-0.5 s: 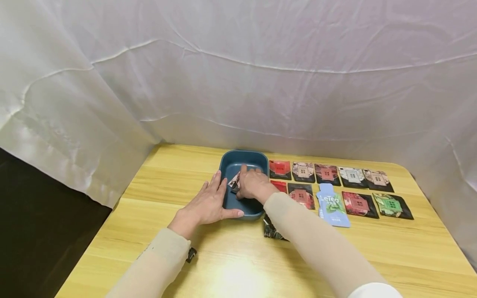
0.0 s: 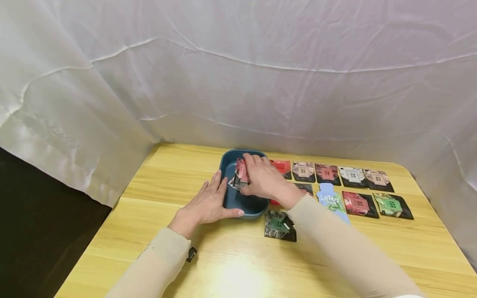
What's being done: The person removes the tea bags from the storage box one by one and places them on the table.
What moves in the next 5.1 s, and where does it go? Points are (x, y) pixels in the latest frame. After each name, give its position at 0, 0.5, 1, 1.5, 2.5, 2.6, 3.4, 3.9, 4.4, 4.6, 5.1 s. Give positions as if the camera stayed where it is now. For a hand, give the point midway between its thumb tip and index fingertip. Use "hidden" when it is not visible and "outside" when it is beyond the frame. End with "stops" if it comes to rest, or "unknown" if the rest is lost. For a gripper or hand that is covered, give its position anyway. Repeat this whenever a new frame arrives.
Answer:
red and black tea bag: (242, 173) (284, 192) (303, 211) (307, 225) (307, 227) (306, 230) (306, 230) hidden hidden hidden hidden
beige and black tea bag: (234, 182) (234, 182) (234, 182) (234, 182) (234, 182) (234, 182) (234, 182) (241, 183) (237, 190) stops
right hand: (244, 172) (285, 191) (303, 213) (307, 227) (305, 223) (305, 218) (255, 182) (243, 189) (242, 194) (244, 188) (238, 191)

